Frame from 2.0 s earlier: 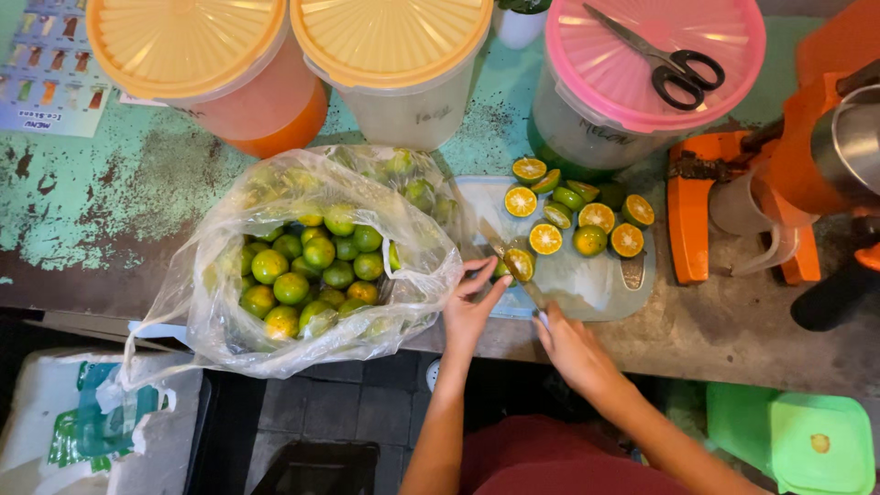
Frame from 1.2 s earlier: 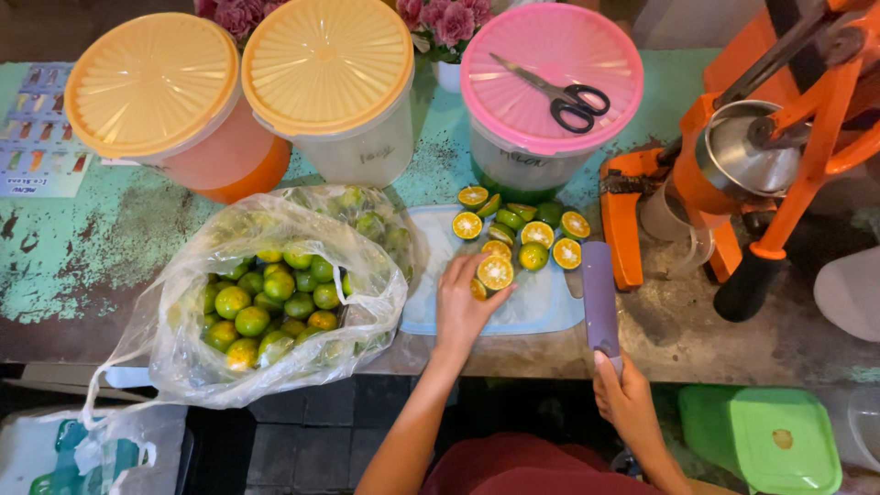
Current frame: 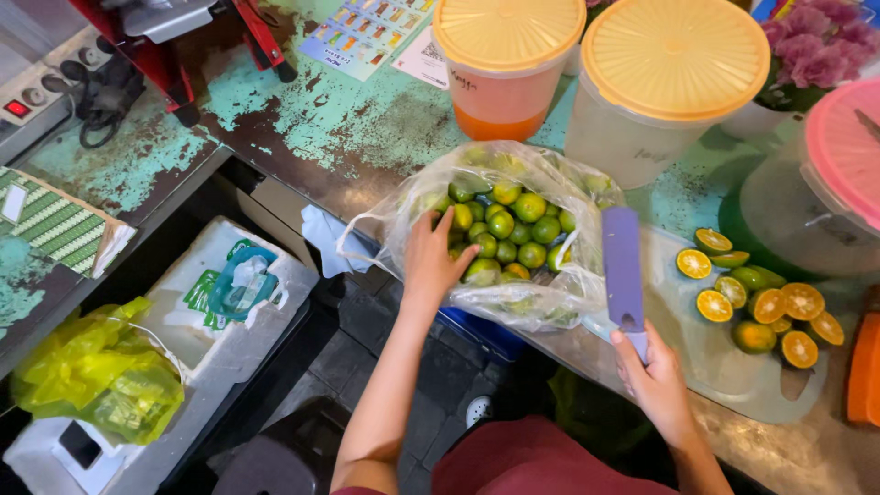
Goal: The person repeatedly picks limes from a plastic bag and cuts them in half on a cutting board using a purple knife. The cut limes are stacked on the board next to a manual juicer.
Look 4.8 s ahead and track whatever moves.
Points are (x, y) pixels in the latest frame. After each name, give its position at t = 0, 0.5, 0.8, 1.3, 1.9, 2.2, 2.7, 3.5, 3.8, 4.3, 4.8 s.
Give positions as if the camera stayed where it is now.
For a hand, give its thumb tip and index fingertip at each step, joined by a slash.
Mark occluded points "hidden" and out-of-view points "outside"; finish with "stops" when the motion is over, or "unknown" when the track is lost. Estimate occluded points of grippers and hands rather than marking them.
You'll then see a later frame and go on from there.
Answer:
purple knife: (624, 275) (484, 209) (459, 186) (531, 144) (481, 146) (471, 96) (482, 110) (592, 117) (700, 231) (749, 333) (725, 350)
clear plastic bag of limes: (500, 237) (498, 233) (502, 236) (510, 237) (503, 236) (508, 234) (515, 237) (501, 234) (492, 220) stops
green lime: hidden hidden hidden hidden hidden hidden (462, 171) (472, 162) (520, 248) (508, 268) (702, 337)
left hand: (476, 249)/(449, 210) (428, 227)/(412, 212) (409, 227)/(407, 213) (426, 225)/(420, 189) (408, 243)/(411, 204) (443, 184)/(454, 168) (458, 188)/(460, 158) (473, 178)/(466, 147) (514, 267)/(512, 228) (521, 282)/(496, 239) (691, 357)/(711, 321)
right hand: (616, 333)/(616, 332) (508, 260)/(519, 249) (457, 237)/(474, 205) (530, 206)/(547, 175) (488, 213)/(499, 190) (486, 158)/(493, 139) (506, 172)/(504, 150) (572, 186)/(575, 169) (646, 304)/(641, 280) (717, 404)/(723, 403) (722, 407)/(725, 414)

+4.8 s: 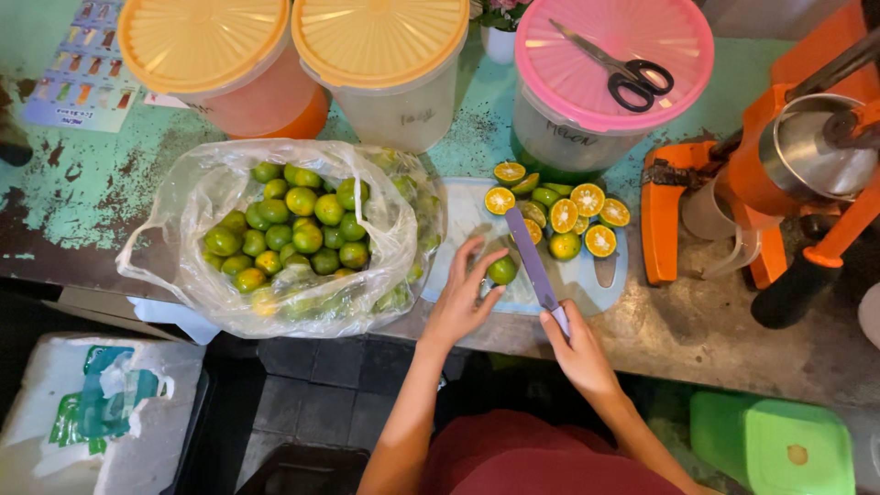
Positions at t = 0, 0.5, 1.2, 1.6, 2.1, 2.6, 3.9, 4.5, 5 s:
purple knife: (535, 265) (511, 275) (501, 262) (502, 268) (508, 279) (510, 286) (627, 235) (648, 236) (624, 229)
green lime: (502, 269) (491, 267) (496, 267) (494, 269) (497, 268) (497, 270) (532, 262) (538, 247) (538, 247)
left hand: (502, 290)/(502, 254) (494, 274)/(483, 254) (494, 272)/(487, 256) (489, 270)/(483, 254) (490, 269)/(485, 254) (491, 273)/(486, 259) (561, 277)/(540, 242) (552, 163)/(543, 159) (345, 236)/(347, 256)
right hand: (545, 316)/(553, 318) (532, 325)/(539, 318) (518, 314)/(529, 303) (517, 317)/(525, 309) (518, 321)/(528, 317) (523, 329)/(535, 331) (625, 285)/(615, 297) (640, 285)/(623, 295) (604, 285)/(597, 290)

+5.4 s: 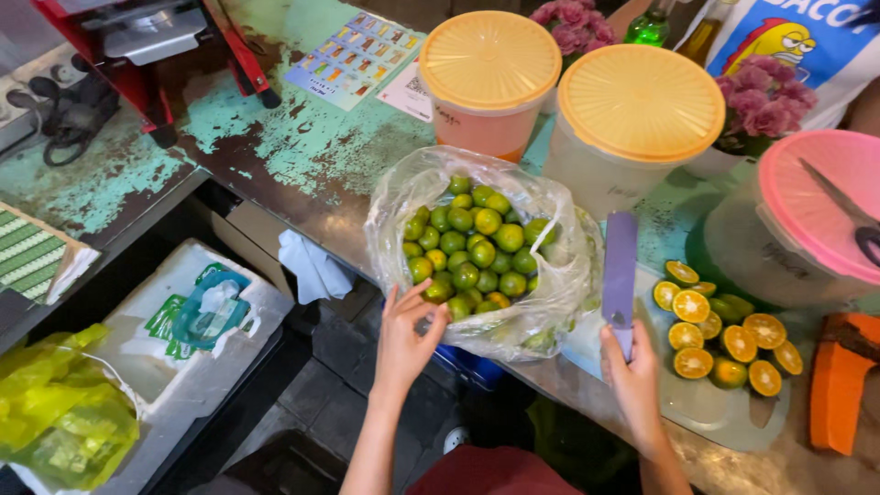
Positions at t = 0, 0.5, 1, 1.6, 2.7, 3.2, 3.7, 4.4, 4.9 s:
purple knife: (620, 278) (643, 315) (688, 297) (706, 314) (699, 314) (698, 318) (692, 308) (702, 315) (694, 312)
left hand: (444, 309)/(442, 319) (428, 267)/(422, 254) (413, 272)/(418, 236) (482, 286)/(470, 233) (460, 229)/(450, 198) (445, 290)/(432, 257) (464, 272)/(443, 248) (466, 254)/(459, 238) (581, 310)/(594, 281)
right hand: (606, 331)/(610, 329) (626, 358)/(668, 339) (633, 340)/(678, 327) (638, 351)/(681, 344) (633, 351)/(669, 344) (632, 353)/(666, 346) (632, 351)/(664, 343) (642, 355)/(672, 347) (639, 355)/(669, 346)

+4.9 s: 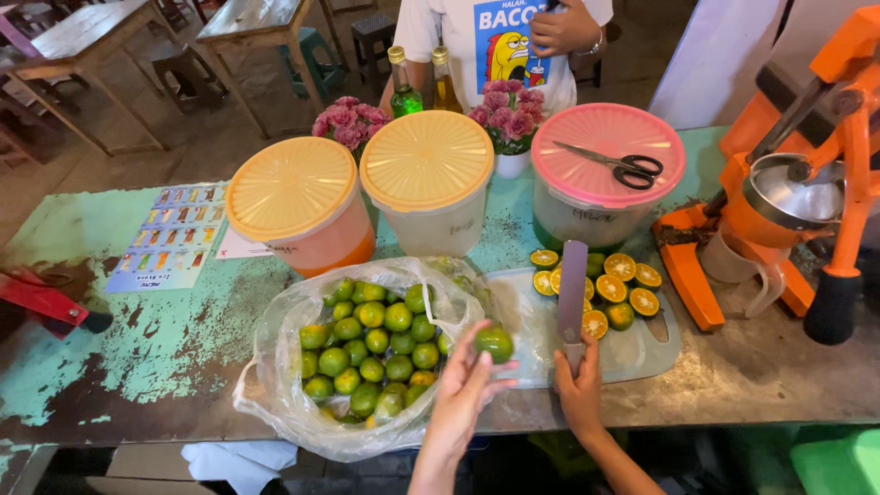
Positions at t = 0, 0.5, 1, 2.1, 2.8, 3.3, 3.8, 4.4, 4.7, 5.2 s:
purple knife: (572, 297) (609, 329) (575, 350) (559, 351) (535, 333) (535, 337) (548, 356) (629, 342) (680, 345) (680, 354)
green lime: (494, 344) (550, 351) (555, 350) (552, 353) (548, 350) (549, 348) (551, 344) (573, 342) (595, 299) (606, 293)
left hand: (486, 357)/(484, 324) (564, 370)/(541, 335) (560, 358)/(546, 348) (554, 354)/(541, 343) (549, 354)/(538, 344) (549, 354)/(538, 344) (551, 359)/(533, 340) (588, 355)/(562, 327) (609, 316)/(588, 287) (626, 297)/(591, 275)
right hand: (557, 356)/(573, 335) (609, 388)/(618, 379) (600, 395)/(610, 392) (595, 393)/(599, 387) (569, 376)/(571, 367) (567, 385)/(571, 374) (582, 405)/(587, 397) (651, 388)/(651, 394) (698, 393)/(693, 400) (689, 403)/(688, 408)

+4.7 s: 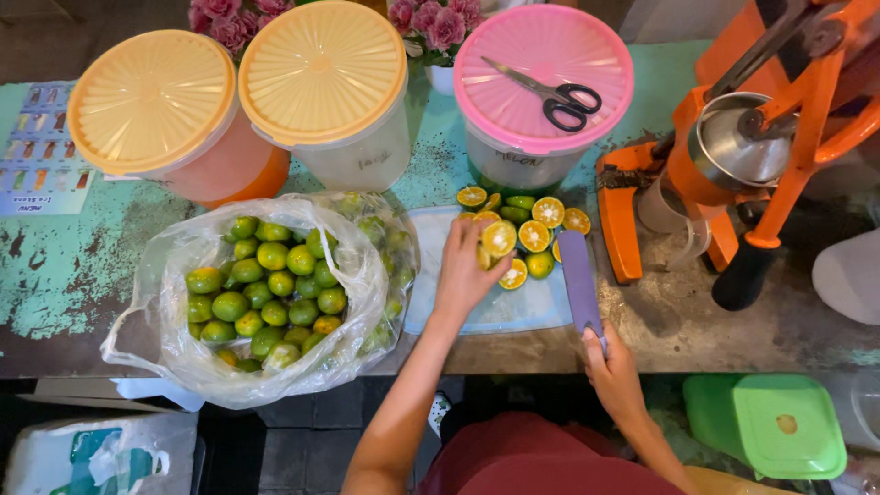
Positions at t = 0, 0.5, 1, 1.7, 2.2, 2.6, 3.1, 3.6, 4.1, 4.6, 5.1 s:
purple knife: (580, 286) (582, 292) (465, 263) (482, 262) (475, 276) (467, 275) (447, 252) (462, 258) (462, 269) (528, 281) (549, 285)
green lime: hidden hidden (266, 265) (441, 291) (455, 280) (455, 281) (456, 277) (461, 272) (451, 269) (464, 272) (445, 183)
left hand: (509, 257)/(489, 226) (522, 242)/(487, 216) (282, 288)/(280, 246) (449, 305)/(428, 280) (454, 284)/(444, 272) (455, 282)/(444, 270) (455, 282)/(447, 269) (454, 278)/(447, 267) (447, 282)/(424, 248) (480, 276)/(458, 246) (458, 189)/(435, 177)
right hand: (586, 335)/(582, 340) (580, 341)/(579, 344) (466, 309)/(469, 298) (501, 311)/(510, 310) (499, 318)/(508, 313) (492, 320)/(500, 315) (476, 301)/(482, 294) (485, 315)/(489, 303) (488, 315)/(495, 308) (540, 327)/(543, 337) (561, 334)/(560, 341)

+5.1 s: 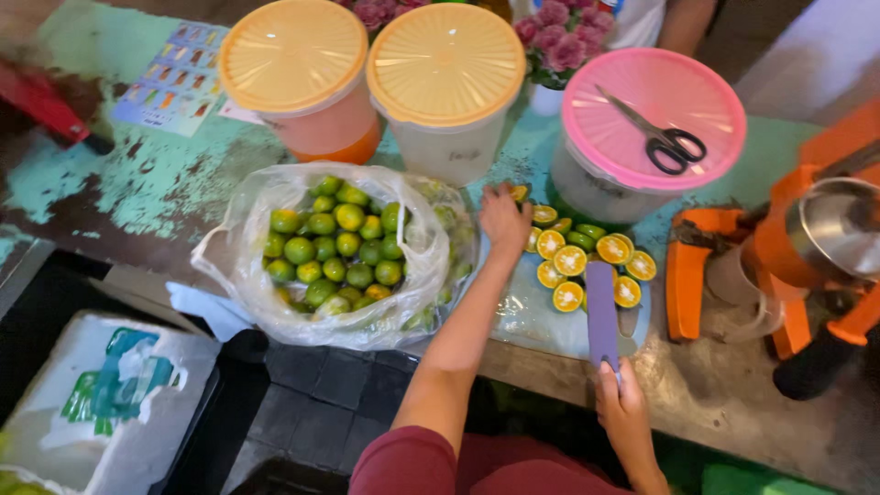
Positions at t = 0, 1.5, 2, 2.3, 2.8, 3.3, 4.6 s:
purple knife: (601, 318) (419, 265) (347, 270) (326, 254) (289, 246) (364, 236) (523, 294)
clear plastic bag of limes: (337, 252) (320, 264) stops
green lime: (517, 195) (497, 219) stops
green lime: hidden hidden (225, 345) (225, 345) (225, 345) (253, 316) (496, 287)
left hand: (529, 204)/(508, 188) (347, 317)/(319, 292) (344, 339)/(294, 290) (332, 348)/(282, 301) (322, 361)/(264, 321) (330, 326)/(305, 287) (503, 299)/(494, 281)
right hand: (603, 370)/(599, 377) (415, 328)/(425, 312) (362, 320)/(384, 299) (353, 313)/(367, 274) (317, 310)/(336, 273) (363, 316)/(370, 271) (538, 339)/(546, 343)

